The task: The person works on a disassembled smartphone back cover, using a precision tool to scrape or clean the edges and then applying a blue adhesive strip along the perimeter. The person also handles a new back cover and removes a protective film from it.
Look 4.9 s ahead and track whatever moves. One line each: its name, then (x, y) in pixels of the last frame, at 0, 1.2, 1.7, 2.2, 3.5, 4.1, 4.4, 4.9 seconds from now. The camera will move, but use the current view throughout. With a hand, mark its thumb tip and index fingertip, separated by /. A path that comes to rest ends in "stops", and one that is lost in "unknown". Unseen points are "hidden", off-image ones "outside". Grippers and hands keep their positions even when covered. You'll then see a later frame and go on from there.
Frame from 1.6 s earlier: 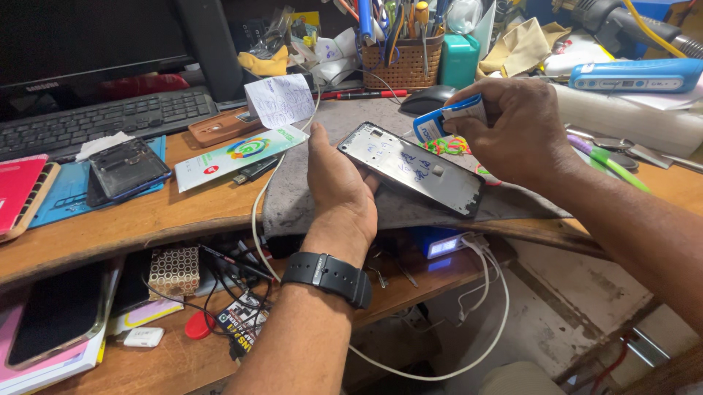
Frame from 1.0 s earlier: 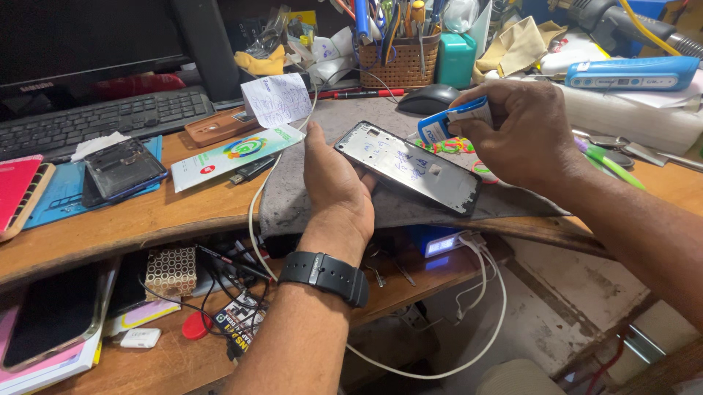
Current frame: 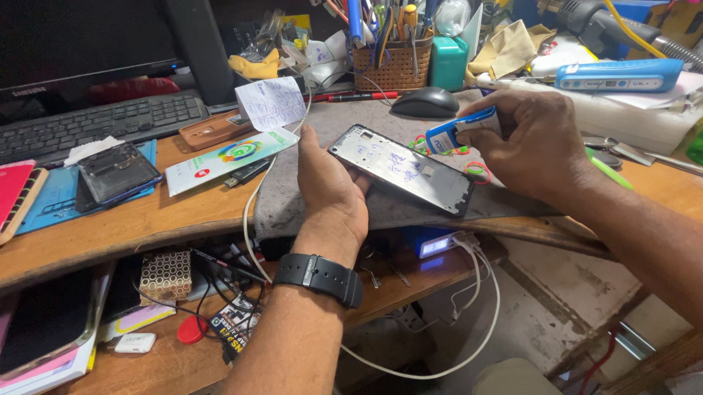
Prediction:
blue and white glue tube: (461, 131) (483, 139) (492, 143) (505, 148) (528, 161) (530, 167) (530, 173) (532, 177)
right hand: (465, 132)/(463, 117) (491, 143)/(486, 130) (497, 147)/(495, 134) (513, 155)/(510, 137) (538, 169)/(532, 151) (540, 173)/(532, 158) (540, 177)/(532, 158) (546, 183)/(535, 163)

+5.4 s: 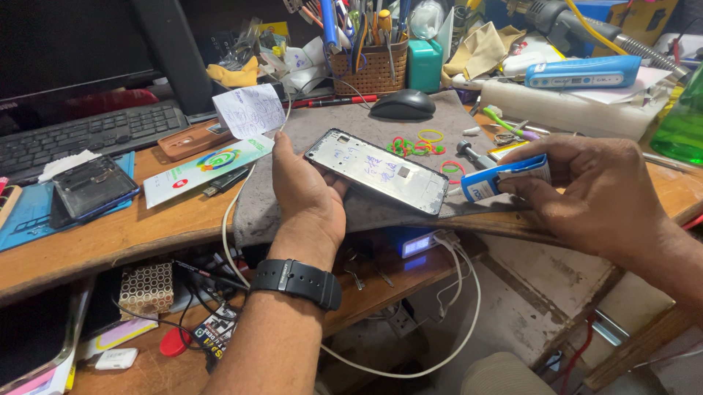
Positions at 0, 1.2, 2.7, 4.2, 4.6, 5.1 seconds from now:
blue and white glue tube: (502, 178) (501, 193) (507, 166) (533, 141) (585, 137) (574, 156)
left hand: (274, 136)/(311, 134) (273, 135)/(305, 132) (274, 136)/(305, 133) (273, 135)/(308, 132) (336, 140)/(334, 128) (350, 151)/(336, 124)
right hand: (516, 183)/(506, 163) (515, 198)/(506, 178) (518, 172)/(510, 155) (545, 146)/(543, 121) (598, 144)/(618, 134) (587, 159)/(595, 120)

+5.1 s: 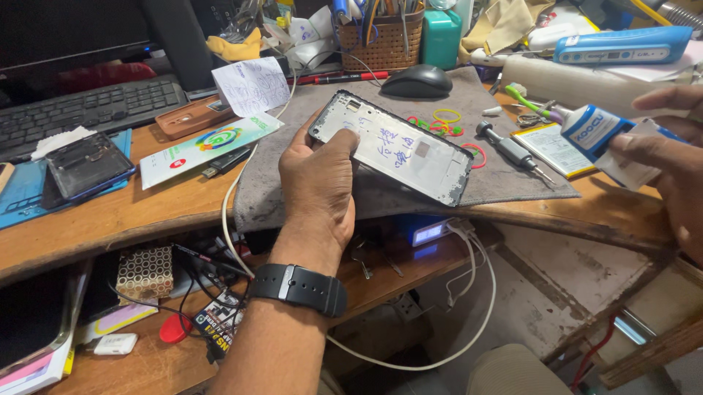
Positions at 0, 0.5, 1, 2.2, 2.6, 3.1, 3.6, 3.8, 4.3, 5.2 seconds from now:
blue and white glue tube: (610, 143) (486, 213) (466, 206) (464, 200) (467, 79) (398, 94) (376, 105) stops
left hand: (358, 134)/(343, 103) (359, 135)/(348, 104) (358, 136)/(345, 104) (358, 137)/(349, 106) (350, 129)/(348, 109) (245, 118)/(342, 108) stops
right hand: (625, 146)/(637, 102) (495, 224)/(462, 182) (455, 213)/(450, 205) (464, 206)/(457, 195) (476, 87)/(461, 68) (405, 99)/(403, 86) (383, 109)/(384, 96) stops

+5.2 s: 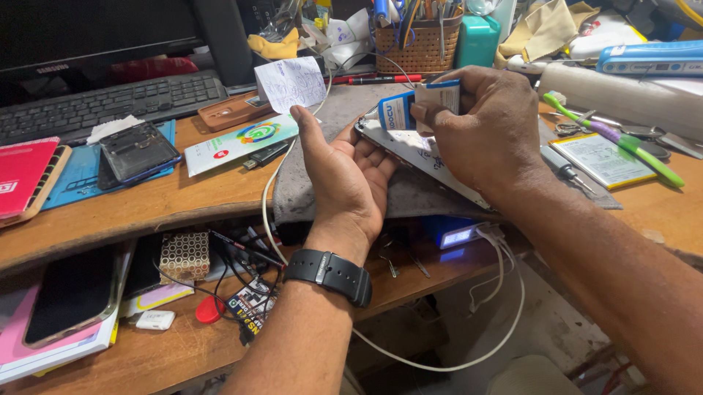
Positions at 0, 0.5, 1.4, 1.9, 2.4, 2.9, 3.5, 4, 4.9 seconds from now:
blue and white glue tube: (416, 106) (415, 109) (412, 113) (416, 114) (421, 115) (426, 118) (433, 121) (439, 125) (450, 132)
right hand: (423, 108)/(425, 98) (421, 110)/(422, 99) (419, 115)/(418, 102) (424, 117)/(422, 103) (426, 118)/(424, 104) (431, 118)/(427, 103) (436, 122)/(433, 103) (445, 127)/(441, 107) (459, 133)/(447, 112)

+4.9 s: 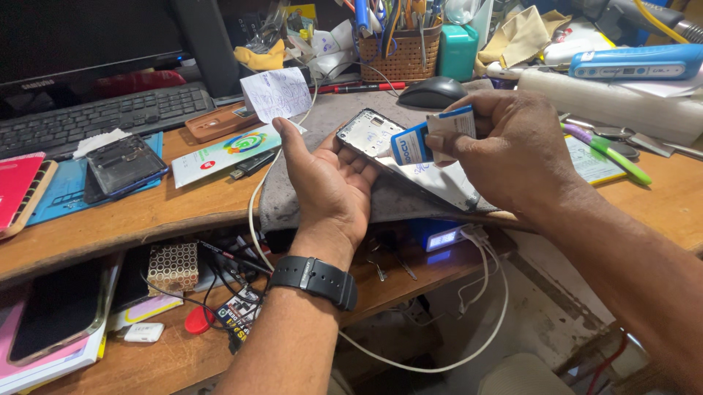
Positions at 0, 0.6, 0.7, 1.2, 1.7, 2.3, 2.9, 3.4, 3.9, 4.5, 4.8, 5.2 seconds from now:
blue and white glue tube: (431, 138) (438, 141) (438, 142) (445, 143) (451, 147) (456, 151) (464, 156) (475, 161) (475, 162) (486, 166) (490, 169) (499, 174)
right hand: (439, 139)/(427, 119) (448, 141)/(436, 128) (450, 140)/(437, 130) (453, 143)/(444, 136) (454, 146)/(447, 132) (464, 150)/(458, 142) (472, 156)/(465, 147) (483, 161)/(471, 151) (485, 161)/(473, 152) (497, 169)/(486, 158) (503, 171)/(490, 158) (515, 177)/(500, 165)

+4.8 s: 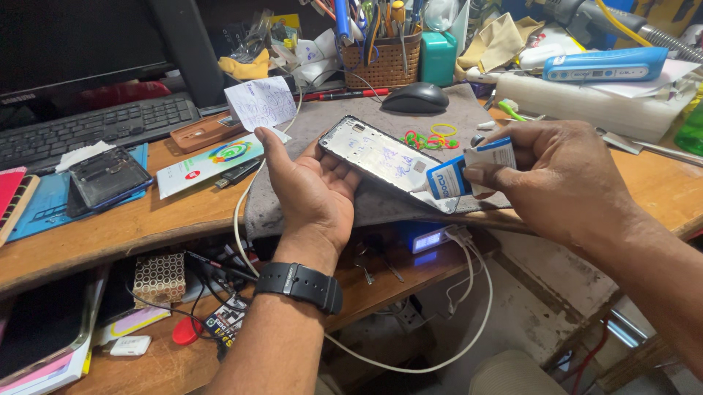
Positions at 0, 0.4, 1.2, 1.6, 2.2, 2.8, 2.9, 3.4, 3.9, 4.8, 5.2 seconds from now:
blue and white glue tube: (467, 171) (477, 175) (493, 182) (501, 184) (516, 190) (638, 160) (679, 145) (613, 108) (592, 149) (617, 146) (617, 146)
left hand: (254, 135)/(341, 126) (254, 134)/(341, 126) (254, 135)/(340, 126) (254, 135)/(340, 126) (255, 136)/(341, 126) (259, 134)/(342, 128) (258, 135)/(342, 128) (265, 130)/(343, 127) (283, 126)/(345, 130) (294, 129)/(341, 127) (290, 132)/(342, 132)
right hand: (480, 172)/(466, 160) (491, 178)/(477, 166) (508, 184)/(490, 169) (511, 186)/(497, 172) (528, 190)/(509, 181) (659, 165)/(668, 148) (688, 145)/(671, 141) (621, 112)/(634, 84) (590, 141)/(596, 131) (506, 180)/(493, 148) (492, 199)/(466, 189)

